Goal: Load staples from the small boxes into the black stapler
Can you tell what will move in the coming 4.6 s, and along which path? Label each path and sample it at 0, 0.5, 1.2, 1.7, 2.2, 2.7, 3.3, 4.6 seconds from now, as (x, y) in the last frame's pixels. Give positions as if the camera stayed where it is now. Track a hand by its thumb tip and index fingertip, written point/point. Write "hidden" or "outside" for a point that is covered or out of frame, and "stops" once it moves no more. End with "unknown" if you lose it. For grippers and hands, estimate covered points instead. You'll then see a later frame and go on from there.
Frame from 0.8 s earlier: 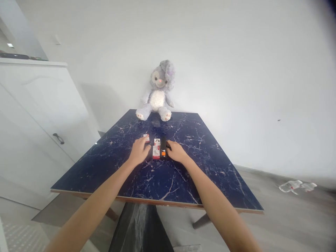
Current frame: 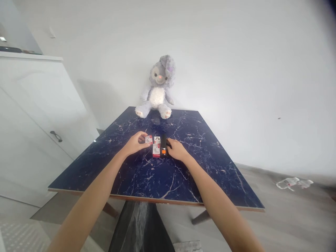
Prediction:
black stapler: (164, 146) (163, 146) (164, 146) (164, 145) (163, 146) (164, 146) (165, 146) (217, 140)
red and white staple box: (149, 140) (155, 149) (156, 148) (156, 148) (156, 149) (157, 148) (159, 147) hidden
small white box with black print: (157, 140) (157, 140) (157, 139) (157, 139) (157, 140) (158, 139) (159, 139) (205, 133)
left hand: (150, 145)/(148, 138) (152, 158)/(153, 143) (157, 158)/(152, 152) (158, 156)/(153, 153) (158, 157)/(156, 152) (155, 148)/(150, 131) (161, 157)/(156, 135) (149, 132)/(147, 131)
right hand: (168, 146)/(164, 143) (168, 146)/(164, 143) (168, 146)/(165, 143) (168, 146)/(165, 143) (168, 146)/(165, 144) (169, 145)/(165, 142) (167, 139)/(167, 141) (201, 137)/(207, 128)

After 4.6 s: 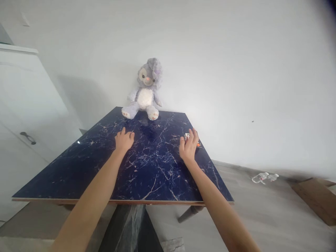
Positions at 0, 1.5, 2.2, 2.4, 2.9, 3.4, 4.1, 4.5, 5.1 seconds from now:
black stapler: (197, 142) (194, 140) (195, 137) (191, 137) (181, 138) (151, 136) (125, 138) stops
red and white staple box: hidden (188, 143) (190, 142) (185, 142) (175, 143) (144, 139) (118, 136) stops
small white box with black print: (187, 136) (185, 136) (188, 136) (184, 136) (173, 136) (146, 133) (125, 132) stops
left hand: (135, 134)/(133, 133) (141, 134)/(140, 137) (142, 139)/(141, 138) (142, 140)/(141, 138) (147, 139)/(147, 136) (140, 134)/(141, 134) (116, 137)/(118, 132) (115, 142)/(116, 130) (118, 147)/(117, 130)
right hand: (183, 139)/(188, 130) (160, 139)/(160, 140) (195, 139)/(195, 140) (191, 138)/(192, 139) (180, 138)/(182, 138) (148, 136)/(153, 136) (128, 143)/(135, 130) (132, 138)/(134, 126) (134, 137)/(134, 127)

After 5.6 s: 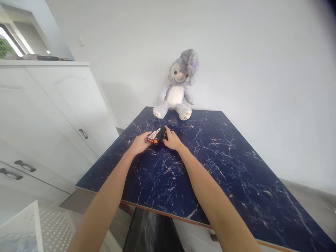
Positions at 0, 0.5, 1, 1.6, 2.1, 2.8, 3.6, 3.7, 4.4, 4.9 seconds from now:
red and white staple box: (152, 136) (154, 135) (153, 135) (152, 135) (151, 135) (151, 134) (151, 135) (151, 135) (145, 131) (143, 134)
left hand: (150, 144)/(153, 133) (150, 136)/(151, 137) (151, 137)/(151, 135) (147, 138)/(149, 131) (149, 141)/(149, 132) (149, 139)/(149, 133) (150, 140)/(150, 134) (149, 138)/(150, 135) (142, 133)/(142, 130) (143, 135)/(143, 131)
right hand: (165, 139)/(165, 126) (165, 139)/(164, 129) (163, 140)/(163, 132) (160, 140)/(163, 131) (170, 134)/(165, 131) (172, 127)/(167, 131) (170, 129)/(165, 132) (169, 133)/(165, 134) (172, 135)/(169, 133) (170, 136)/(167, 133)

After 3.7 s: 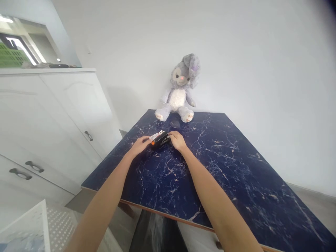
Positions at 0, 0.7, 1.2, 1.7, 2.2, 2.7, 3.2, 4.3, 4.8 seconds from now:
red and white staple box: (154, 137) (147, 133) (145, 136) (148, 135) (145, 132) (162, 140) (164, 144) (162, 143) (164, 140)
left hand: (152, 140)/(153, 137) (145, 135)/(145, 132) (146, 137)/(146, 133) (148, 141)/(150, 135) (143, 136)/(144, 131) (157, 139)/(158, 137) (160, 142)/(161, 139) (159, 141)/(159, 139) (158, 139)/(160, 138)
right hand: (171, 135)/(167, 135) (175, 137)/(171, 135) (172, 137)/(170, 135) (177, 132)/(176, 130) (180, 131)/(179, 130) (173, 141)/(174, 136) (174, 142)/(176, 135) (173, 142)/(171, 139) (177, 139)/(176, 138)

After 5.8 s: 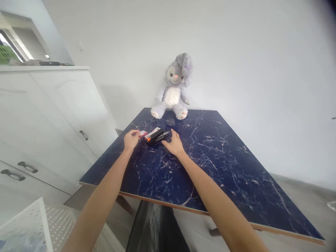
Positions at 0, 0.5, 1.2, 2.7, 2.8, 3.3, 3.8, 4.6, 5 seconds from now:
black stapler: (156, 137) (157, 137) (156, 136) (156, 136) (156, 136) (158, 133) (156, 135) (159, 137) (163, 142)
red and white staple box: (143, 134) (146, 138) (141, 137) (153, 148) stops
red and white staple box: (150, 134) hidden hidden hidden (143, 135) (163, 135) (165, 142) (165, 144) (174, 149)
left hand: (140, 133)/(140, 132) (150, 145)/(151, 134) (144, 140)/(148, 134) (146, 136)/(148, 134) (142, 138)/(144, 133) (161, 142)/(159, 138) (154, 140)/(152, 132) (157, 143)/(160, 134) (160, 132)/(164, 130)
right hand: (163, 141)/(170, 129) (162, 141)/(168, 127) (166, 140)/(166, 129) (167, 140)/(166, 129) (164, 142)/(164, 129) (171, 132)/(167, 132) (170, 137)/(169, 138) (171, 137)/(168, 133) (178, 153)/(173, 143)

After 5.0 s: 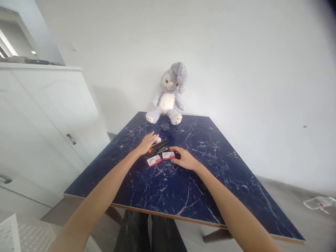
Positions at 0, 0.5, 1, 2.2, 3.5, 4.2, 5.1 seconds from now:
black stapler: (158, 148) (169, 156) (170, 154) (170, 154) (170, 153) (170, 154) hidden
red and white staple box: (169, 155) (176, 164) (178, 165) (178, 165) (178, 165) (178, 166) (179, 153)
left hand: (155, 138)/(159, 137) (168, 155)/(172, 147) (164, 152)/(167, 150) (159, 151)/(162, 146) (158, 155)/(158, 151) (157, 143)/(158, 141) (172, 160)/(178, 151)
right hand: (173, 160)/(169, 150) (180, 164)/(175, 145) (179, 159)/(181, 159) (179, 159)/(181, 160) (206, 139)/(216, 125) (181, 169)/(184, 167) (181, 151)/(180, 148)

